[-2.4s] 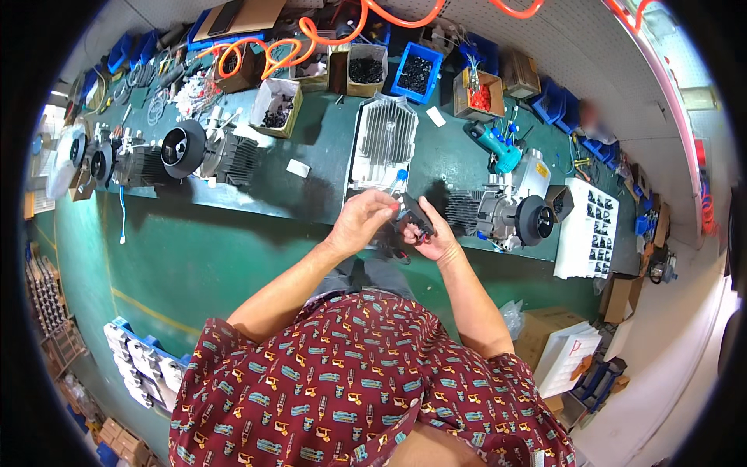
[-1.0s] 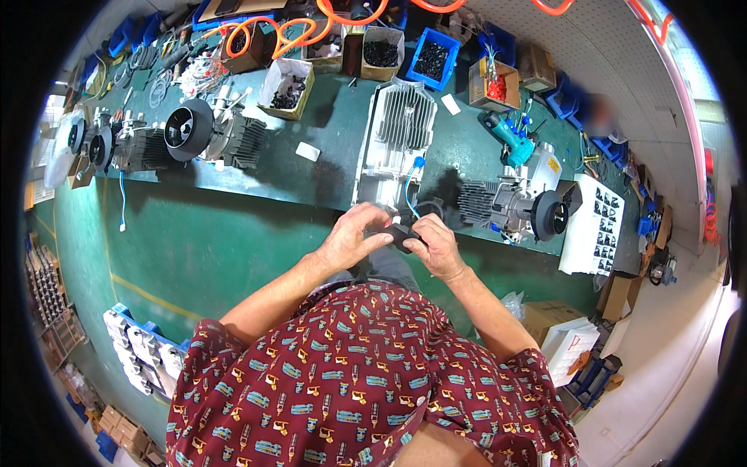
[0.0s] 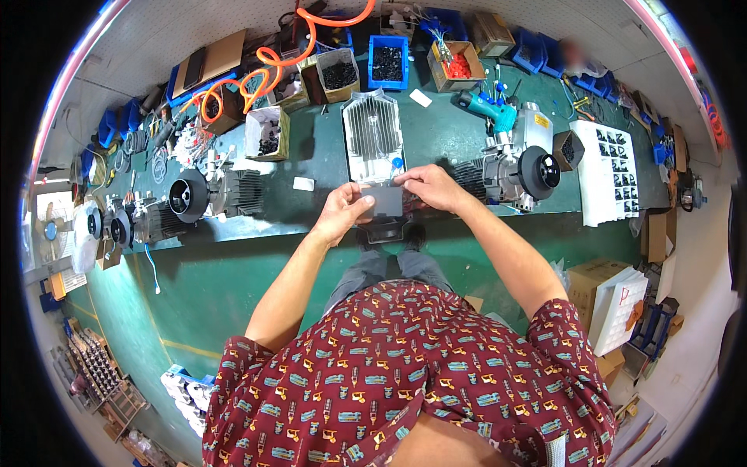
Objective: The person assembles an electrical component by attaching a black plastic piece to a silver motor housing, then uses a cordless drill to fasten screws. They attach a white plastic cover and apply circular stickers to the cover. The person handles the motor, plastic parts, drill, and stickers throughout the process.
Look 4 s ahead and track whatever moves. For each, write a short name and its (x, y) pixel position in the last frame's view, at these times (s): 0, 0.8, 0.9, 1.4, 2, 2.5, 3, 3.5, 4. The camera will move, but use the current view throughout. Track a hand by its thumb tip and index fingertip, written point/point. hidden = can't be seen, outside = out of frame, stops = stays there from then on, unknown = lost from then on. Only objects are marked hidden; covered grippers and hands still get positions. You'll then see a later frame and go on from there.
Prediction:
left hand: (372, 198)/(371, 192) (367, 192)/(364, 194) (368, 190)/(366, 194) (370, 193)/(368, 197) (376, 195)/(367, 195) (376, 195)/(365, 203) (375, 196)/(366, 201) (377, 196)/(368, 201) (378, 198)/(366, 207)
right hand: (408, 187)/(399, 185) (398, 207)/(410, 200) (397, 202)/(413, 200) (397, 204)/(415, 206) (396, 208)/(414, 201) (420, 211)/(417, 194) (417, 212)/(414, 191) (418, 200)/(422, 207) (414, 202)/(415, 205)

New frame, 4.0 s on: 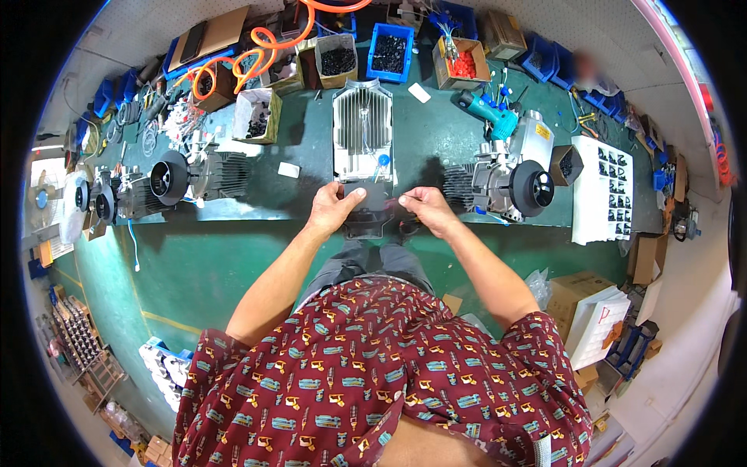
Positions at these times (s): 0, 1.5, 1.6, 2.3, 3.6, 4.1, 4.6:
left hand: (362, 193)/(350, 199) (360, 191)/(347, 200) (360, 191)/(348, 200) (358, 193)/(351, 193) (345, 191)/(331, 190) (457, 119)/(474, 102) (466, 117)/(492, 103)
right hand: (400, 199)/(400, 203) (404, 200)/(397, 201) (409, 202)/(400, 204) (384, 230)/(395, 219) (402, 236)/(403, 227) (452, 294)/(451, 294) (450, 301)/(448, 300)

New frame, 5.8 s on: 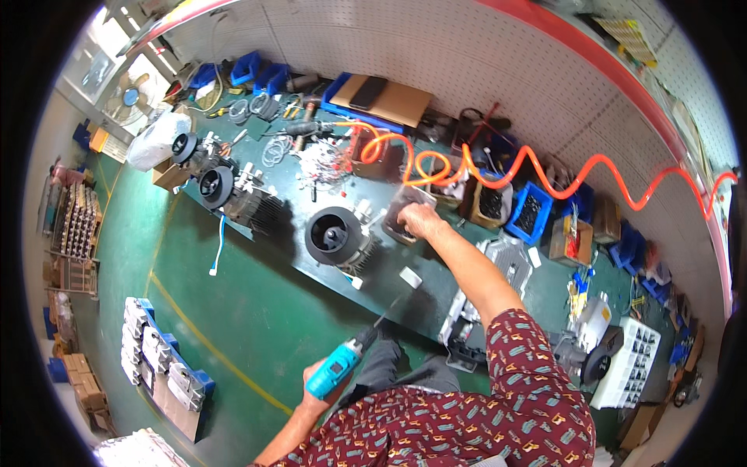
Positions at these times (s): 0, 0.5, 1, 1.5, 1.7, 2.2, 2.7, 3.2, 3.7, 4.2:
teal cordless drill: (336, 367) (334, 364) (346, 344) (396, 355) (396, 351) (430, 352) (508, 345) (525, 342) (499, 329) (410, 309)
small black screw: hidden hidden hidden (501, 332) (500, 339) (477, 316) hidden hidden hidden hidden
left hand: (349, 372)/(348, 366) (349, 374)/(344, 365) (363, 355)/(357, 353) (400, 367)/(403, 356) (398, 368)/(402, 353) (417, 364)/(419, 345) (464, 349)/(470, 325) (479, 345)/(485, 325) (473, 354)/(463, 327) (383, 322)/(392, 296)
right hand: (407, 228)/(403, 224) (405, 224)/(404, 221) (473, 285)/(469, 278) (506, 332)/(502, 333) (508, 338)/(501, 336) (481, 325)/(475, 316) (475, 335)/(486, 322) (471, 335)/(484, 322) (473, 337)/(483, 324) (578, 245)/(579, 243)

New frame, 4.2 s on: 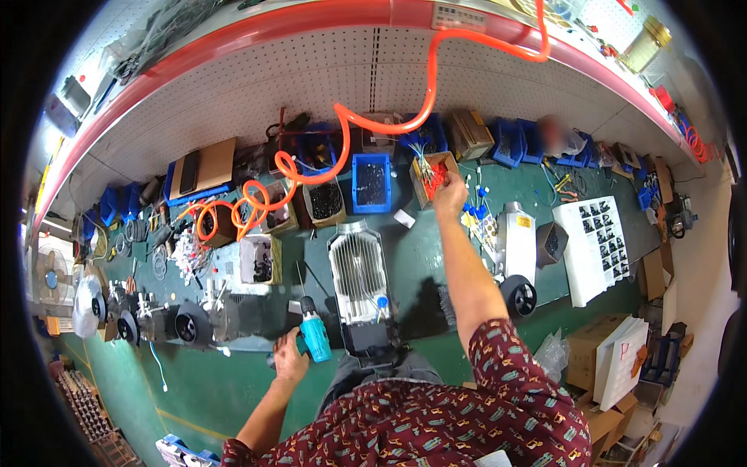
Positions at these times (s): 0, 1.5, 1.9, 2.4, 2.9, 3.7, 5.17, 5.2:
left hand: (305, 355)/(296, 330) (351, 278)/(352, 264) (350, 290)/(352, 279) (340, 287)/(339, 290) (336, 259)/(336, 262) (335, 253)/(332, 254) (374, 253)/(375, 254) (373, 253)/(375, 254)
right hand: (444, 181)/(447, 177) (360, 269)/(360, 257) (356, 284)/(358, 287) (347, 281)/(346, 283) (344, 268)/(342, 259) (389, 252)/(360, 259) (382, 247)/(380, 249) (381, 247)/(380, 249)

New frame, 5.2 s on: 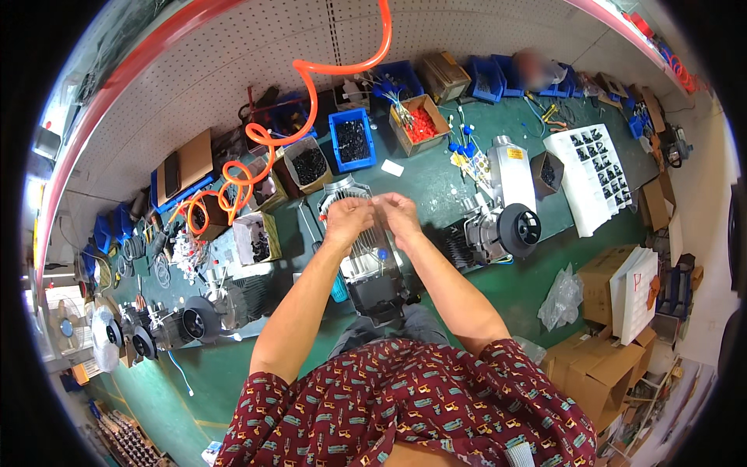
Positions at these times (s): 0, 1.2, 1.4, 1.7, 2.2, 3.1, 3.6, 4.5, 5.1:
silver-white cover with yellow label: (515, 176) (515, 176) (515, 176) (515, 176) (508, 194) (561, 302) (368, 285) (361, 254) (362, 251)
left hand: (368, 206)/(370, 206) (307, 254)/(309, 257) (341, 287)/(340, 293) (454, 315)/(454, 315) (510, 253)/(508, 254) (478, 347)/(473, 332) (380, 352)/(386, 347) (378, 328)/(372, 327) (393, 312)/(382, 311)
right hand: (375, 198)/(374, 201) (446, 281)/(446, 278) (511, 283)/(509, 285) (534, 165)/(532, 161) (494, 135)/(493, 137) (652, 234)/(649, 210) (322, 172)/(318, 169) (321, 177)/(325, 171) (324, 175)/(330, 171)

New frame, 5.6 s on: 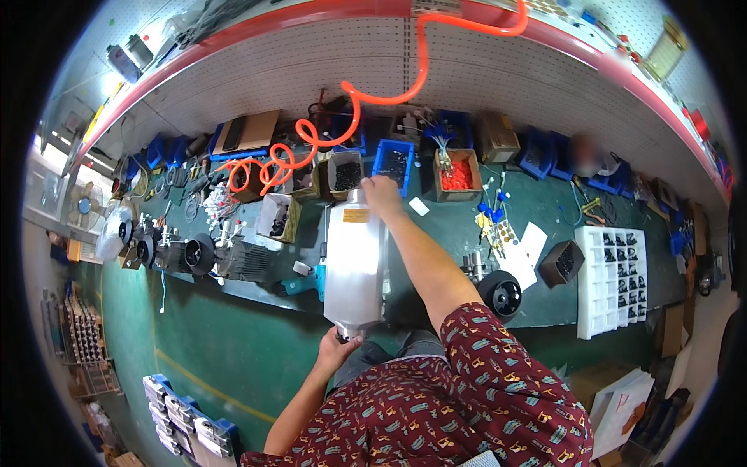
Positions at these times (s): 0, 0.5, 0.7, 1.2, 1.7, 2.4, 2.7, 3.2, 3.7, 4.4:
teal cordless drill: (312, 281) (312, 281) (312, 281) (312, 281) (306, 282) (275, 266) (293, 266) (305, 255) (320, 163) (376, 159)
handful of black screws: hidden hidden hidden hidden (375, 172) (403, 226) (408, 230) (407, 232) hidden hidden
left hand: (359, 339)/(349, 332) (316, 314)/(308, 288) (316, 304)/(314, 280) (323, 292)/(326, 274) (313, 307)/(311, 279) (303, 286)/(301, 283) (311, 287)/(310, 276) (313, 280)/(312, 268) (308, 199)/(307, 196) (339, 186)/(354, 174)
right hand: (365, 178)/(369, 187) (361, 175)/(359, 171) (363, 184)/(358, 179) (362, 179)/(364, 176) (376, 169)/(373, 167) (402, 212)/(398, 208) (410, 213)/(406, 209) (409, 214)/(405, 215) (392, 212)/(387, 207) (352, 234)/(344, 232)

